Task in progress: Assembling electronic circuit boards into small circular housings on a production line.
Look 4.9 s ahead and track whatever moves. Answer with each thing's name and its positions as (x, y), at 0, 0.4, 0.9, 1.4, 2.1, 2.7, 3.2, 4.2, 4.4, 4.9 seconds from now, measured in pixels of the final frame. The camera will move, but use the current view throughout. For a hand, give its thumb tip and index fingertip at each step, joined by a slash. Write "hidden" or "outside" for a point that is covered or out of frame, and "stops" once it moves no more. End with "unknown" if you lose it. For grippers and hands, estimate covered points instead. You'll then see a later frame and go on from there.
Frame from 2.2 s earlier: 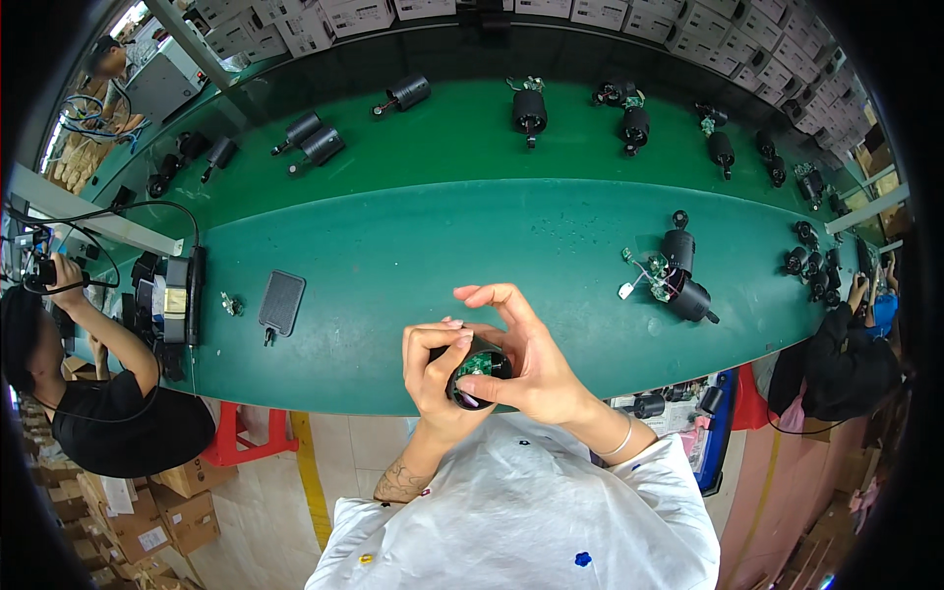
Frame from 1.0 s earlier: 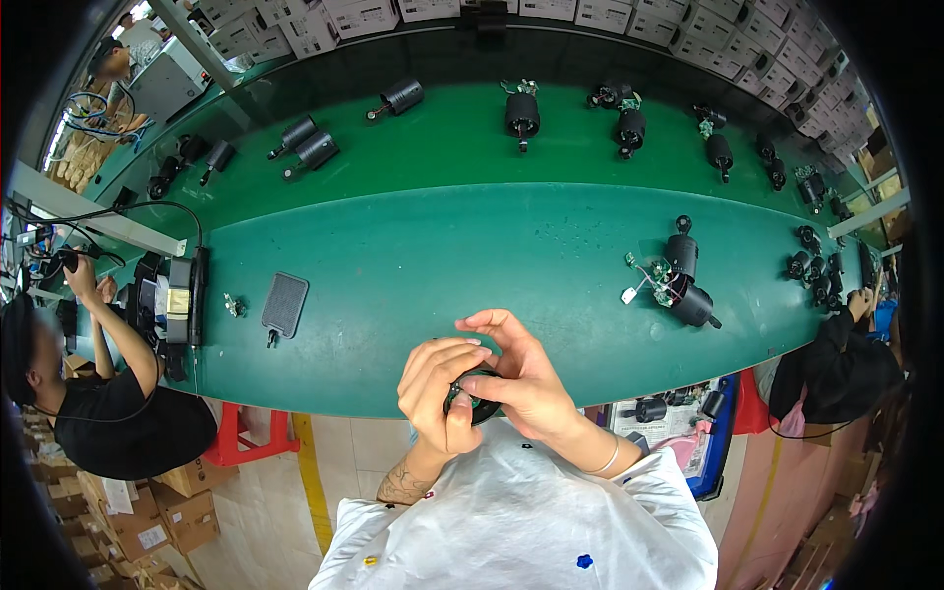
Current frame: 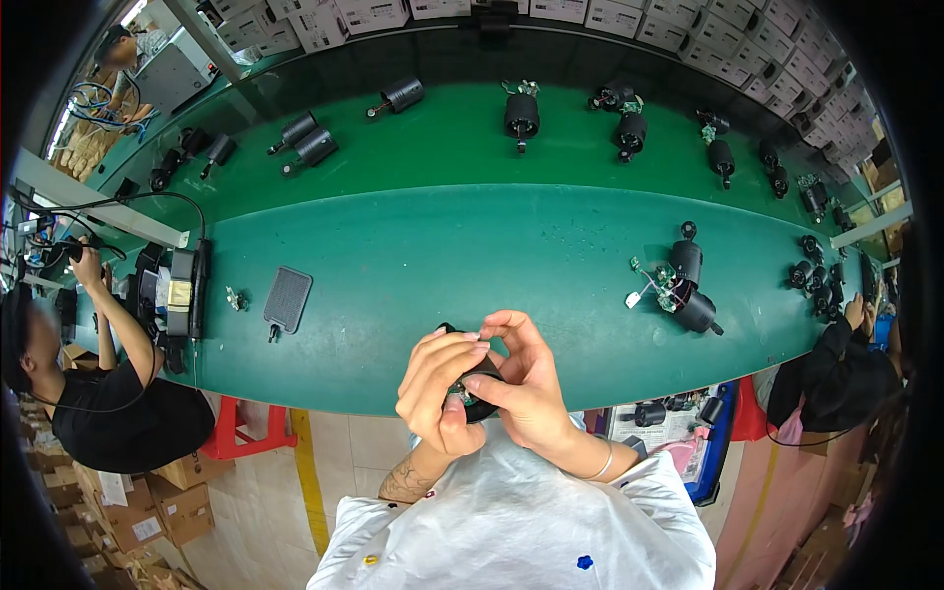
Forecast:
black cylindrical housing with wired circuit board: (472, 391) (474, 398) (483, 393) (495, 378) (410, 201) (440, 117) stops
black cylindrical housing with wired circuit board: (521, 115) (521, 115) (521, 115) (521, 115) (521, 115) (524, 109) (541, 175) (499, 426) (519, 450) (514, 416)
left hand: (476, 397)/(486, 352) (475, 404)/(489, 365) (479, 396)/(489, 348) (477, 379)/(489, 332) (715, 519)/(734, 487) (721, 533)/(737, 505) (764, 500)/(776, 469) (523, 452)/(516, 375) (526, 488)/(550, 426) (527, 450)/(532, 389)
right hand: (471, 385)/(486, 317) (469, 396)/(485, 325) (471, 381)/(480, 326) (474, 366)/(475, 326) (455, 190)/(425, 202) (501, 129)/(506, 125) (550, 211)/(545, 196) (559, 311)/(546, 283) (532, 337)/(516, 325) (568, 331)/(577, 340)

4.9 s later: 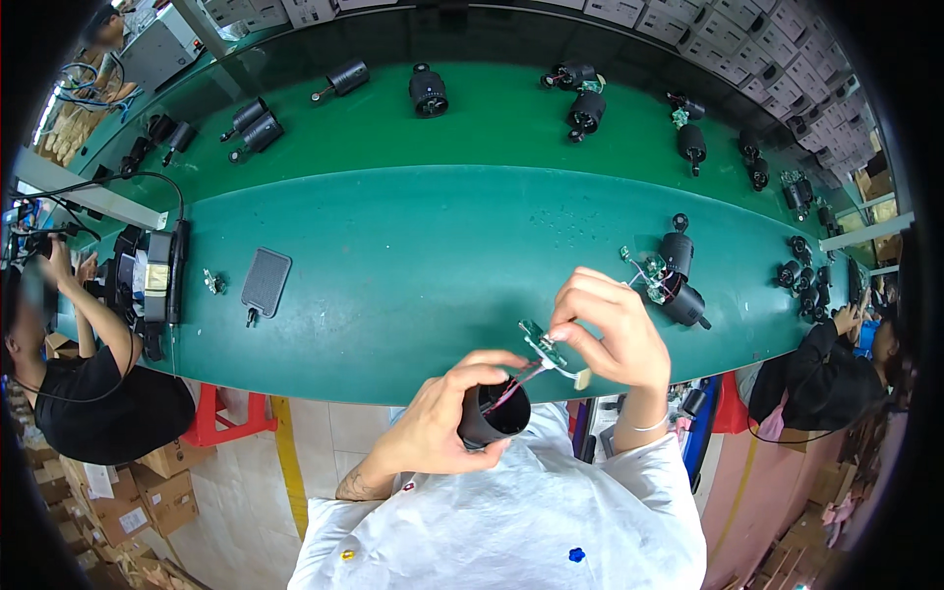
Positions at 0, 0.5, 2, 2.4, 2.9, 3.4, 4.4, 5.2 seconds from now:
black cylindrical housing with wired circuit board: (494, 412) (501, 430) (503, 378) (503, 389) (509, 397) (512, 402) (528, 375) (525, 375)
left hand: (506, 446)/(513, 384) (501, 448)/(543, 398) (536, 407)/(513, 348) (532, 375)/(503, 347) (531, 376)/(508, 359) (532, 379)/(502, 362) (553, 384)/(497, 314) (553, 369)/(509, 337)
right hand: (552, 324)/(561, 333) (521, 337)/(549, 343) (532, 378)/(527, 376) (519, 400)/(508, 400) (522, 407)/(505, 405) (523, 388)/(528, 360) (532, 398)/(538, 358) (538, 382)/(560, 376)

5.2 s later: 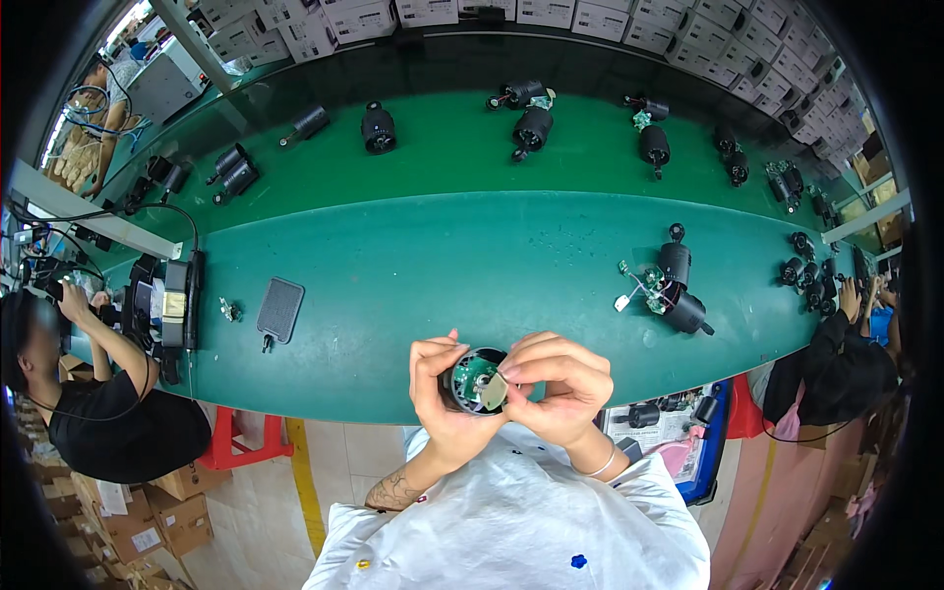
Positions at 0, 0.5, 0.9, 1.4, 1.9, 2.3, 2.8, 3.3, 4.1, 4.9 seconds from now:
black cylindrical housing with wired circuit board: (476, 382) (509, 412) (509, 409) (521, 403) (535, 413) (538, 401) (569, 343) (590, 331) (546, 306) (373, 164)
black cylindrical housing with wired circuit board: (533, 128) (533, 128) (533, 128) (533, 128) (533, 128) (533, 128) (533, 128) (533, 128) (533, 128) (510, 135)
left hand: (519, 380)/(467, 349) (530, 413)/(498, 366) (528, 391)/(486, 360) (510, 383)/(495, 376) (509, 379)/(482, 372) (514, 382)/(497, 361) (515, 380)/(500, 342) (509, 375)/(508, 330) (503, 372)/(507, 317) (464, 375)/(460, 325)
right hand: (492, 390)/(509, 382) (496, 414)/(513, 399) (498, 405)/(510, 391) (491, 418)/(492, 402) (483, 396)/(514, 359) (490, 398)/(507, 329) (516, 343)/(558, 295) (517, 344)/(569, 325) (503, 323)/(511, 304) (485, 150)/(483, 148)

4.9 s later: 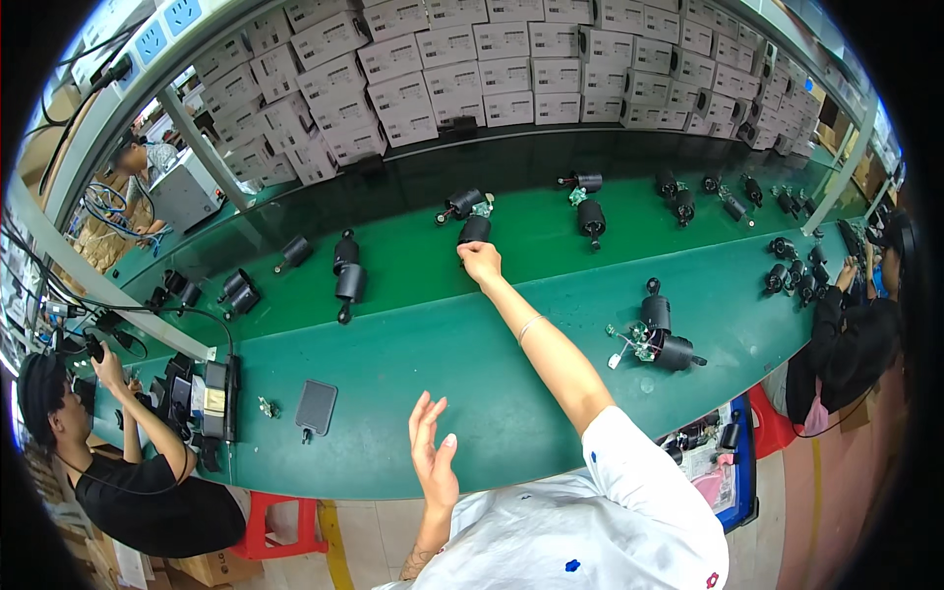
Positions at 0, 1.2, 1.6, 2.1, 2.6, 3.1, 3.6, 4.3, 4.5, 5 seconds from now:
black cylindrical housing with wired circuit board: (475, 235) (482, 452) (464, 437) (488, 459) (465, 433) (475, 434) (480, 430) (466, 411) (465, 411) (454, 406)
left hand: (454, 441)/(447, 402) (496, 503)/(523, 457) (503, 481)/(498, 437) (524, 506)/(531, 448) (502, 491)/(498, 428) (517, 497)/(513, 431) (529, 486)/(513, 421) (527, 481)/(487, 404) (535, 467)/(497, 404) (524, 446)/(498, 408)
right hand: (460, 251)/(460, 249) (511, 415)/(508, 408) (534, 410)/(548, 411) (501, 426)/(531, 431) (521, 408)/(527, 413) (505, 414)/(504, 413) (511, 434)/(510, 420) (520, 440)/(521, 427) (511, 454)/(514, 436) (512, 456)/(508, 454)

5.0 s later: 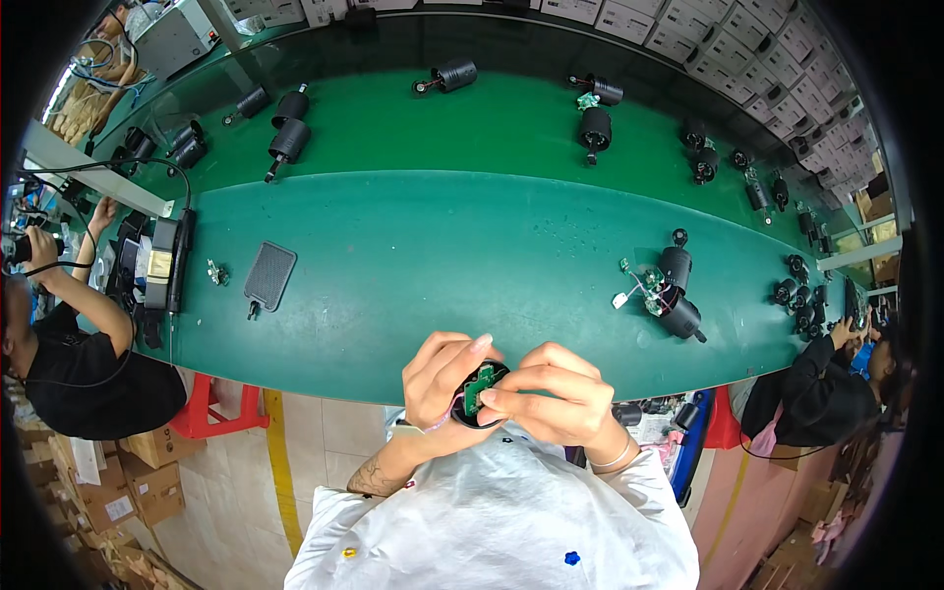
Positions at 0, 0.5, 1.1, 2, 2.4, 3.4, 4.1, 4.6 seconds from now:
black cylindrical housing with wired circuit board: (479, 394) (481, 401) (477, 390) (472, 360) (482, 360) (463, 382) (470, 372) (477, 366)
left hand: (510, 386)/(498, 337) (504, 388)/(503, 346) (501, 384)/(495, 331) (498, 372)/(449, 284) (497, 371)/(457, 286) (482, 363)/(449, 341) (485, 349)/(455, 335) (492, 353)/(470, 328)
right hand: (496, 399)/(492, 397) (487, 402)/(483, 401) (475, 396)/(483, 371) (474, 368)/(478, 328) (487, 372)/(485, 362) (447, 391)/(447, 383) (445, 385)/(477, 341) (451, 387)/(484, 321)

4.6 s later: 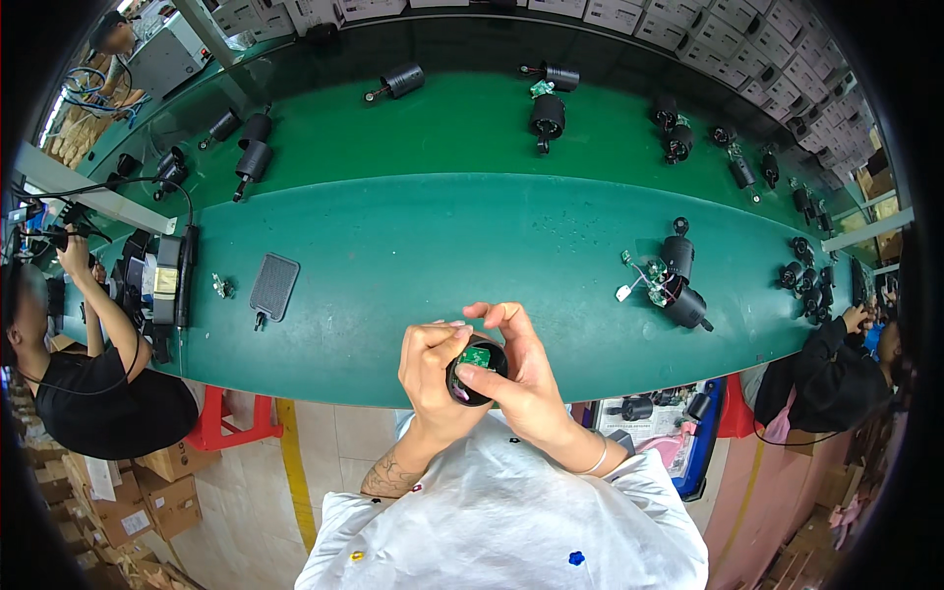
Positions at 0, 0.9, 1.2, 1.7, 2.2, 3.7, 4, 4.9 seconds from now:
black cylindrical housing with wired circuit board: (476, 370) (469, 358) (444, 269) (409, 90) stops
black cylindrical housing with wired circuit board: (547, 117) (547, 117) (547, 117) (529, 116) (443, 301) (487, 415) (458, 383) (465, 404)
left hand: (497, 355)/(472, 332) (478, 348)/(456, 321) (450, 317)/(412, 272) (428, 336)/(389, 295) (453, 323)/(436, 274) (522, 429)/(527, 374) (518, 386)/(500, 332) (502, 436)/(499, 363)
right hand: (457, 390)/(487, 324) (453, 369)/(483, 309) (462, 256)/(443, 267) (514, 150)/(519, 138) (474, 360)/(468, 337) (521, 345)/(529, 347) (496, 320)/(492, 314) (488, 320)/(488, 337)

